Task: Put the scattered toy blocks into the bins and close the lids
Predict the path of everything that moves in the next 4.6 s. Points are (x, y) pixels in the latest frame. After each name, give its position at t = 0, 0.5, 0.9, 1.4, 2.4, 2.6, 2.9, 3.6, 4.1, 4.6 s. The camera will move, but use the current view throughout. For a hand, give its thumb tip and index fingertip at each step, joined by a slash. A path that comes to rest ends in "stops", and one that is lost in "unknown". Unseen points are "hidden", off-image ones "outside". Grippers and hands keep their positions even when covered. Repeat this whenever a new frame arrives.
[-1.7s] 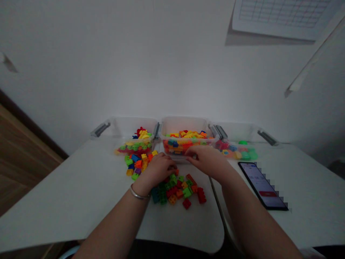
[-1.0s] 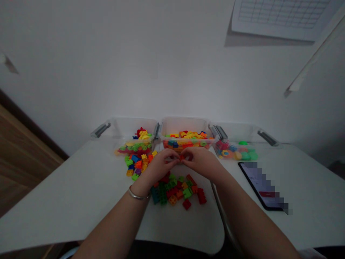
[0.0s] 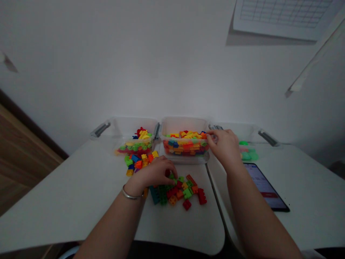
light green block: hidden (173, 175) (174, 160) (177, 157) (207, 133) (207, 132) (208, 133) (211, 134) stops
light green block: hidden (177, 171) (176, 155) (175, 151) (173, 150) (173, 150) (174, 151) (176, 153) (204, 130) hidden
left hand: (174, 184)/(177, 180) (174, 166)/(175, 167) (174, 154)/(171, 154) (172, 151)/(169, 150) (172, 149)/(167, 149) (172, 150)/(167, 150) (174, 151)/(168, 151) (175, 150)/(170, 152) (180, 160)/(181, 160) (182, 172)/(188, 174)
right hand: (208, 135)/(207, 134) (196, 141)/(193, 139) (172, 166)/(174, 151) (174, 164)/(176, 151) (210, 134)/(207, 131) (210, 134)/(207, 131) (209, 133)/(209, 123) (176, 156)/(174, 152) (206, 133)/(207, 133) (198, 138)/(197, 138)

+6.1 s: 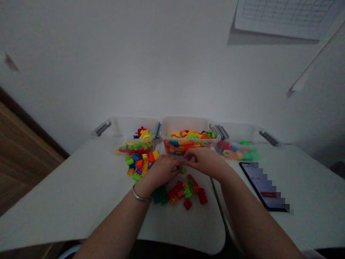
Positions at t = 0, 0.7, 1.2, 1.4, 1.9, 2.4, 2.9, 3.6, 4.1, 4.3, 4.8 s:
light green block: (183, 170) (188, 154) (204, 132) hidden hidden hidden hidden hidden hidden hidden hidden
long flat orange block: (192, 180) (192, 180) (192, 180) (192, 180) (191, 178) (183, 176) (186, 161) (205, 129) hidden hidden hidden
left hand: (178, 170)/(181, 172) (181, 160)/(182, 160) (182, 174)/(193, 174) (183, 176)/(194, 177) (180, 175)/(188, 177) (179, 173)/(179, 174) (183, 165)/(184, 162) (180, 164)/(183, 162) (181, 166)/(183, 165) (185, 176)/(192, 175) (184, 179)/(191, 181)
right hand: (187, 163)/(186, 160) (191, 157)/(188, 154) (207, 134)/(206, 133) (202, 136)/(201, 138) (201, 136)/(198, 134) (192, 148)/(188, 146) (190, 161)/(192, 160) (212, 132)/(212, 131) (204, 136)/(201, 135) (202, 138)/(199, 133) (198, 140)/(194, 135)

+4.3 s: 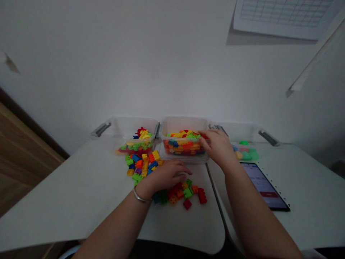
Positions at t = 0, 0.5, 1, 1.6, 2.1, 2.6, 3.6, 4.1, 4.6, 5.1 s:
light green block: (189, 183) (189, 183) (185, 164) (208, 132) (204, 135) hidden hidden hidden hidden hidden
small yellow block: (184, 186) (184, 186) (184, 186) (184, 186) (184, 186) (184, 186) (184, 186) (186, 170) (190, 157) (204, 133)
small red block: (179, 185) (179, 185) (179, 185) (179, 185) (179, 185) hidden hidden (175, 170) (176, 170) (183, 164)
left hand: (185, 176)/(191, 175) (183, 179)/(190, 181) (180, 166)/(183, 167) (183, 170)/(185, 168) (180, 176)/(184, 173) (181, 187)/(184, 181) (181, 179)/(181, 177) (177, 172)/(178, 169) (178, 173)/(178, 170) (182, 164)/(183, 163)
right hand: (201, 138)/(199, 133) (197, 140)/(194, 135) (187, 160)/(185, 157) (210, 135)/(209, 131) (207, 136)/(206, 135) (203, 137)/(202, 136) (191, 175)/(191, 174) (190, 173)/(188, 175) (194, 158)/(192, 159) (203, 135)/(202, 136)

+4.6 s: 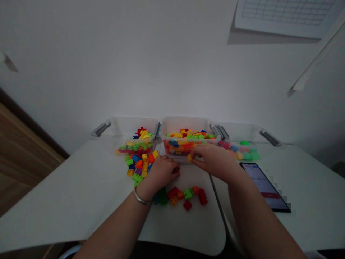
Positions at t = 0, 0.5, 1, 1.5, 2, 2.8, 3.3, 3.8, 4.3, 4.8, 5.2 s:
small yellow block: (190, 158) (205, 133) hidden hidden hidden hidden hidden hidden hidden hidden hidden
small red block: (176, 170) (182, 164) (182, 159) (183, 160) (183, 159) (204, 135) hidden hidden hidden hidden hidden
light green block: hidden hidden (171, 175) (171, 175) (171, 175) hidden hidden (180, 158) (201, 136) (208, 135) (207, 136)
long green block: (163, 196) (163, 196) (163, 196) (163, 196) (163, 196) (163, 196) (163, 196) (163, 196) (163, 196) (163, 196) (170, 185)
left hand: (178, 174)/(178, 170) (182, 164)/(183, 164) (180, 156)/(181, 155) (181, 157)/(181, 156) (181, 158)/(180, 156) (172, 173)/(173, 170) (179, 172)/(179, 172) (181, 158)/(176, 156) (181, 171)/(179, 166) (163, 199)/(175, 185) (172, 190)/(176, 181)
right hand: (194, 159)/(192, 160) (203, 136)/(202, 136) (201, 139)/(201, 139) (186, 156)/(187, 153) (181, 162)/(183, 159) (206, 136)/(204, 135) (204, 137)/(203, 131) (179, 161)/(178, 157) (202, 138)/(201, 133) (210, 136)/(210, 132) (210, 136)/(209, 133)

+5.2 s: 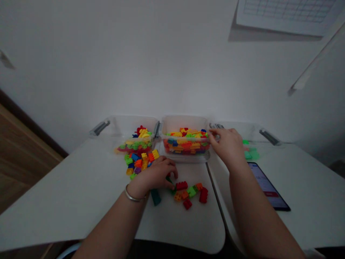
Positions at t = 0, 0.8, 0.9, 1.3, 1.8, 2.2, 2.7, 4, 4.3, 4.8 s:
long green block: (170, 184) (173, 177) (176, 172) (177, 160) (197, 138) (204, 129) (200, 131) stops
long red block: (182, 186) (182, 186) (182, 186) (182, 186) (182, 186) (182, 186) (182, 186) (181, 163) (182, 159) (204, 128)
left hand: (171, 189)/(176, 180) (171, 181)/(172, 177) (176, 176)/(177, 172) (180, 164)/(180, 158) (180, 161)/(181, 152) (182, 171)/(185, 168) (182, 176)/(187, 173) (183, 168)/(182, 162) (183, 164)/(182, 156) (181, 168)/(182, 166)
right hand: (210, 134)/(209, 131) (207, 134)/(205, 129) (201, 139)/(198, 134) (184, 157)/(185, 156) (204, 139)/(205, 136) (209, 132)/(209, 129) (205, 135)/(203, 134) (186, 163)/(187, 163) (187, 160)/(186, 159) (207, 132)/(207, 129)

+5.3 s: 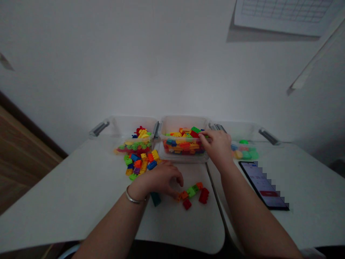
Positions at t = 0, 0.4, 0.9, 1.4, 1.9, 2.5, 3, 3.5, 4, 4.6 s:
square yellow-orange block: (178, 197) (179, 195) (185, 167) (180, 154) (205, 134) (200, 134) hidden hidden hidden hidden
small orange block: (184, 195) (184, 195) (184, 195) (184, 195) (184, 195) (184, 195) (185, 192) (182, 158) (181, 157) (204, 130)
left hand: (177, 197)/(181, 188) (176, 200)/(179, 194) (183, 170)/(183, 167) (180, 156)/(176, 154) (182, 158)/(180, 159) (185, 189)/(189, 181) (184, 197)/(185, 192) (183, 160)/(180, 157) (181, 157)/(179, 158) (187, 180)/(185, 176)
right hand: (201, 135)/(199, 135) (200, 136)/(199, 131) (195, 139)/(192, 136) (177, 158)/(177, 154) (198, 138)/(196, 131) (202, 135)/(200, 134) (202, 136)/(198, 132) (190, 146)/(186, 143) (182, 159)/(180, 155) (204, 133)/(204, 128)

